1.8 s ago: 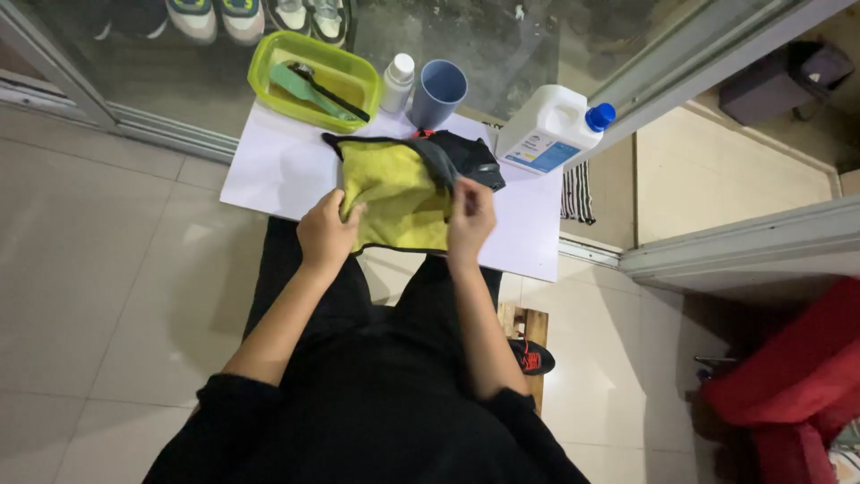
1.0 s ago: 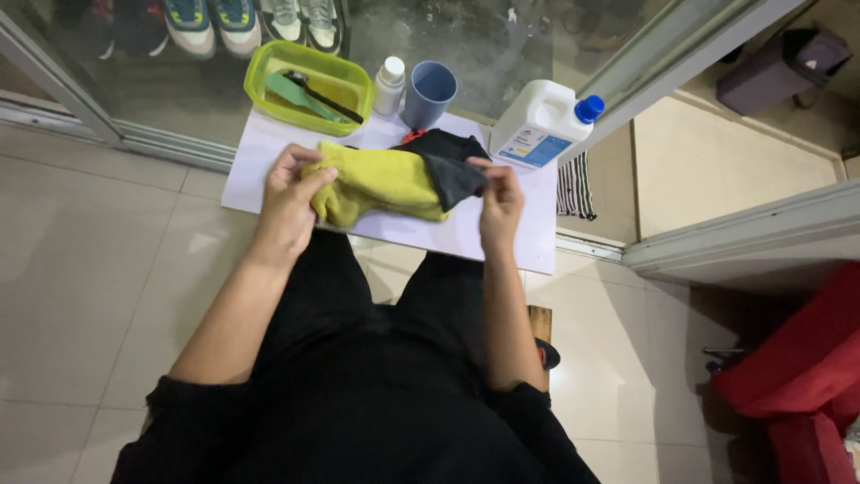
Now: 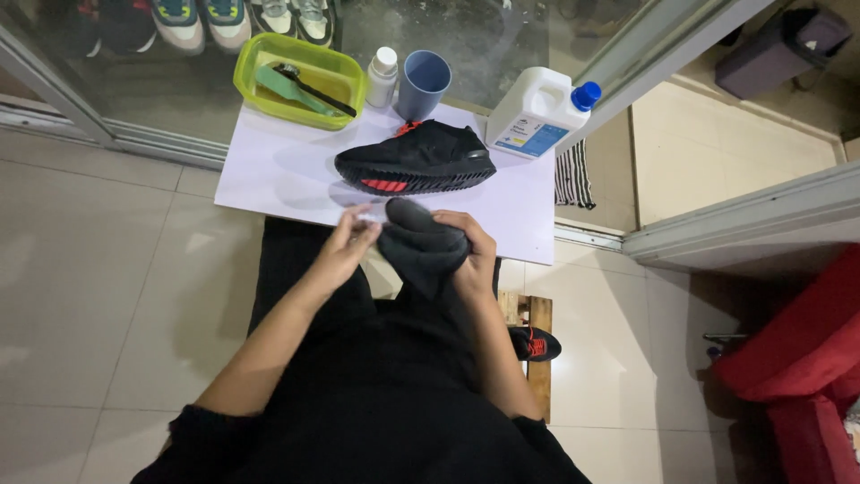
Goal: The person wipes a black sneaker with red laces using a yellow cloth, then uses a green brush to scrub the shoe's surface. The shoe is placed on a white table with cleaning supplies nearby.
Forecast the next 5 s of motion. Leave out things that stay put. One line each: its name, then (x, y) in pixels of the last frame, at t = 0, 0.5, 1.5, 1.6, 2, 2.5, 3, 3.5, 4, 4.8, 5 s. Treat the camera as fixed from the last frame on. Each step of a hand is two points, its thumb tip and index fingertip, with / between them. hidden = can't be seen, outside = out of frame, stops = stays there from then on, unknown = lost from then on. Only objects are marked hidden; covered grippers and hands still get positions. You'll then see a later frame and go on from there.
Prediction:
yellow and gray cloth: (423, 247) (412, 261) (379, 220) (378, 213) (385, 218) (443, 202) (423, 229) (419, 242) (428, 241) (446, 232) (425, 257)
black sneaker with red laces: (417, 160) (417, 160) (417, 160) (417, 160) (373, 130) (406, 159) (415, 182) (420, 181) (434, 184) (443, 190) (432, 181)
left hand: (375, 228)/(368, 206) (387, 253)/(385, 237) (358, 183)/(323, 166) (358, 192)/(334, 174) (376, 188)/(360, 128) (409, 202)/(391, 185) (376, 210)/(369, 209) (384, 208)/(376, 203) (383, 207)/(381, 208) (387, 187)/(381, 205) (370, 175)/(365, 197)
right hand: (440, 233)/(434, 221) (469, 269)/(459, 223) (400, 185)/(414, 163) (401, 183)/(415, 165) (433, 211)/(439, 209) (410, 213)/(448, 187) (430, 235)/(429, 218) (434, 234)/(435, 211) (423, 248)/(423, 220) (444, 242)/(455, 210) (463, 251)/(499, 218)

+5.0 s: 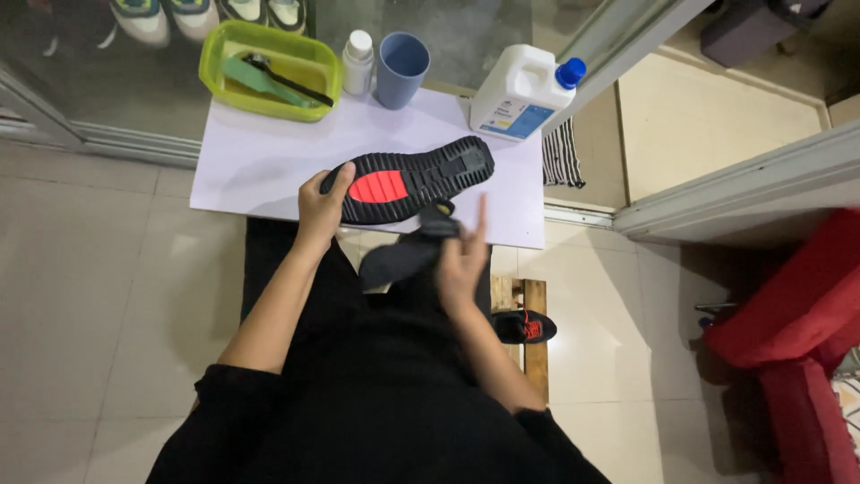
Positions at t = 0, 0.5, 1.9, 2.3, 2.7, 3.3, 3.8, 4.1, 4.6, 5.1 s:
yellow and gray cloth: (414, 250) (427, 213) (455, 221) (434, 169) (480, 180) (465, 210) (449, 203) (462, 211) (438, 222) (443, 221)
left hand: (351, 169)/(348, 192) (345, 163)/(339, 189) (354, 179)/(343, 190) (350, 178)/(343, 194) (364, 187)/(355, 200) (363, 195)/(345, 200) (384, 214)/(356, 209) (388, 222)/(379, 175) (394, 207)/(390, 175) (389, 205)/(385, 175)
right hand: (452, 242)/(487, 207) (427, 229)/(431, 192) (510, 188)/(513, 192) (405, 203)/(426, 167) (493, 199)/(507, 187) (487, 186)/(498, 176) (478, 183)/(487, 172) (434, 206)/(446, 192) (437, 208)/(445, 200) (451, 199)/(468, 178)

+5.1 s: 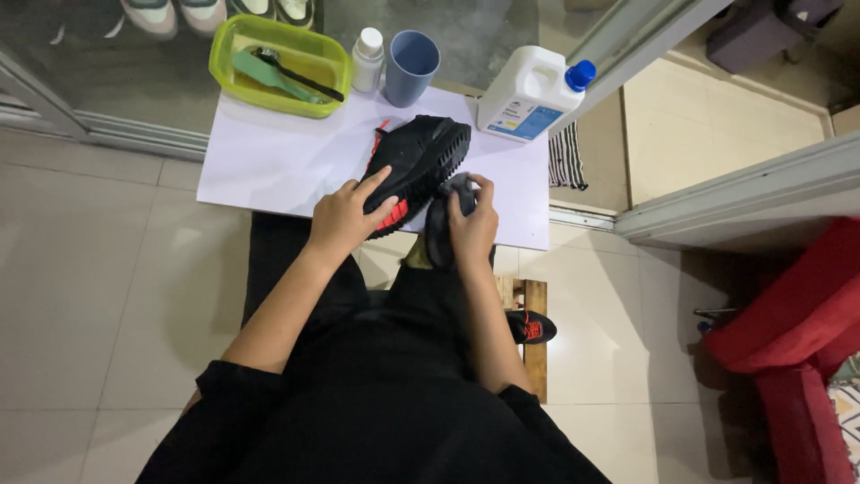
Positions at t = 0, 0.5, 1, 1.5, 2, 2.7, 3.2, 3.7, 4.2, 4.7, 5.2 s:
yellow and gray cloth: (446, 221) (444, 213) (452, 206) (462, 198) (455, 192) (471, 217) (399, 190) (358, 204) (402, 188) (395, 212) (424, 208)
black sneaker with red laces: (414, 169) (414, 169) (416, 168) (418, 169) (422, 169) (408, 187) (408, 187) (411, 173) (412, 167) (411, 178) (412, 179)
left hand: (393, 203)/(390, 172) (394, 205)/(392, 174) (401, 208)/(398, 175) (401, 207)/(398, 174) (415, 221)/(412, 185) (436, 257)/(409, 188) (351, 223)/(326, 177) (327, 179)/(331, 187) (357, 200)/(341, 181) (358, 189)/(350, 171) (360, 188)/(352, 171)
right hand: (455, 199)/(473, 178) (458, 179)/(464, 172) (478, 168)/(481, 161) (488, 165)/(500, 151) (479, 143)/(483, 135) (513, 200)/(512, 191) (417, 144)/(424, 134) (368, 172)/(368, 155) (351, 180)/(346, 171) (390, 219)/(388, 208) (412, 217)/(429, 204)

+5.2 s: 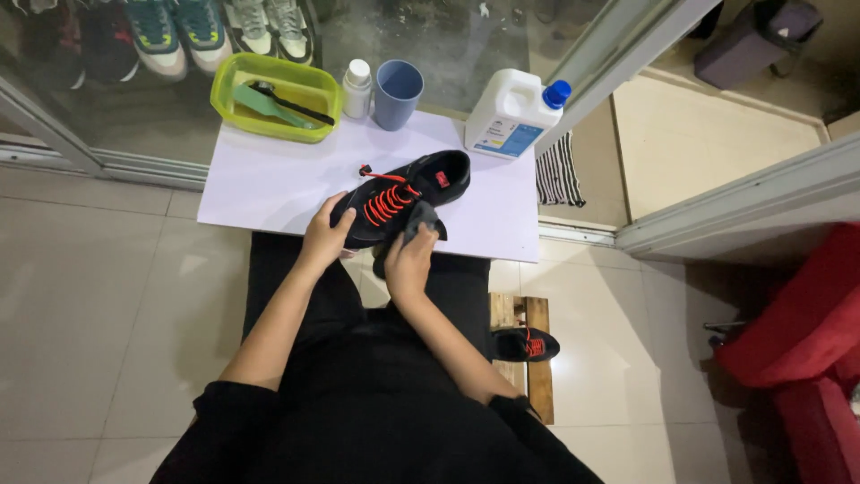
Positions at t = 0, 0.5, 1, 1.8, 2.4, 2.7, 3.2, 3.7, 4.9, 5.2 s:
yellow and gray cloth: (417, 226) (413, 226) (443, 232) (477, 238) (455, 272) (454, 270) (449, 242) (450, 222) (411, 254) (375, 261)
black sneaker with red laces: (402, 198) (405, 198) (402, 198) (400, 210) (383, 210) (396, 214) (418, 185) (417, 186) (409, 196) (408, 192)
left hand: (353, 208)/(346, 192) (360, 210)/(351, 193) (399, 255)/(399, 182) (372, 251)/(396, 187) (398, 228)/(355, 177) (366, 211)/(383, 180) (419, 230)/(385, 170) (409, 235)/(388, 213) (335, 182)/(378, 174) (349, 184)/(366, 175)
right hand: (405, 235)/(421, 221) (409, 239)/(412, 217) (466, 204)/(488, 195) (482, 199)/(476, 183) (449, 267)/(434, 254) (448, 262)/(441, 243) (471, 221)/(481, 205) (471, 203)/(469, 176) (399, 272)/(414, 241) (373, 270)/(355, 256)

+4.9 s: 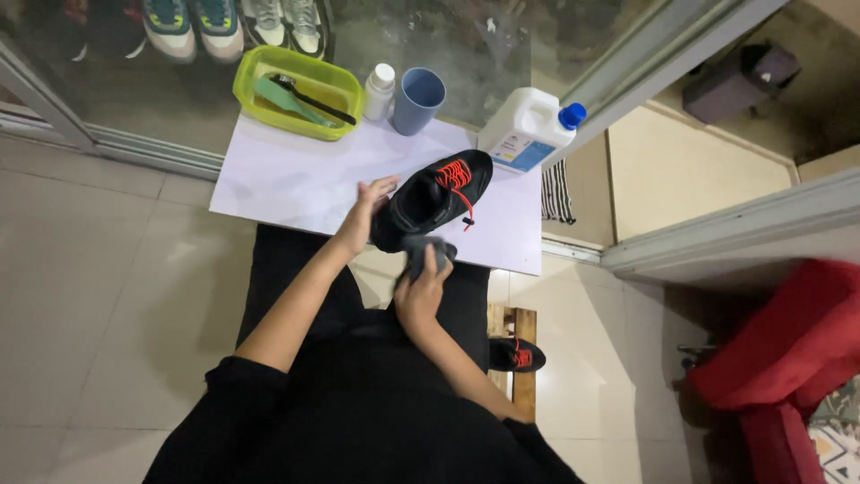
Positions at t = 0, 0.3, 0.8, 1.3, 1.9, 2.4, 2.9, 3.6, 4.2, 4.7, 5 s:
yellow and gray cloth: (425, 255) (389, 260) (436, 239) (434, 217) (429, 229) (437, 228) (457, 206) (482, 206) (488, 207) (486, 200) (471, 184)
black sneaker with red laces: (433, 198) (432, 194) (442, 193) (452, 186) (453, 194) (457, 196) (448, 200) (437, 204) stops
left hand: (362, 178)/(400, 174) (375, 181)/(388, 174) (425, 235)/(417, 206) (421, 238)/(400, 181) (419, 243)/(398, 180) (427, 246)/(413, 180) (427, 241)/(410, 180) (421, 248)/(403, 202) stops
right hand: (411, 272)/(430, 243) (385, 268)/(369, 253) (429, 250)/(452, 220) (410, 242)/(407, 214) (415, 223)/(420, 182) (420, 204)/(431, 180) (436, 181)/(437, 160) (472, 177)/(464, 164) (492, 198)/(494, 189) (503, 176)/(503, 158) (458, 172)/(451, 158)

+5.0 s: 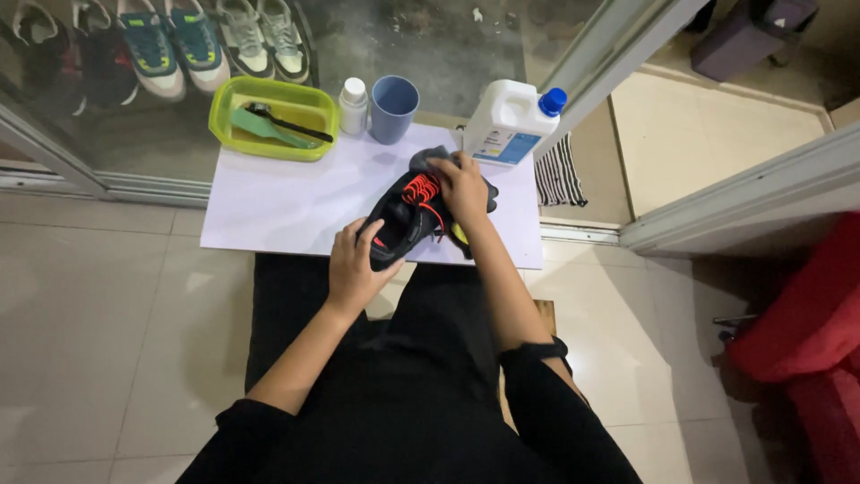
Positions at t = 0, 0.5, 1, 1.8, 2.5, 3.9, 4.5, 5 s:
yellow and gray cloth: (454, 186) (491, 212) (507, 209) (417, 169) (469, 162) (505, 229) (482, 221) hidden
black sneaker with red laces: (408, 212) (402, 214) (400, 214) (398, 219) (401, 215) (402, 219) (370, 216) (317, 167)
left hand: (401, 258)/(382, 219) (365, 259)/(353, 183) (407, 227)/(403, 181) (400, 248)/(406, 193) (391, 248)/(379, 188) (387, 238)/(345, 174) (352, 251)/(309, 215) (298, 227)/(239, 205)
right hand: (439, 175)/(430, 163) (509, 186)/(526, 176) (509, 207)/(518, 192) (430, 184)/(415, 171) (477, 183)/(461, 159) (513, 232)/(510, 212) (466, 245)/(474, 218) (323, 242)/(320, 223)

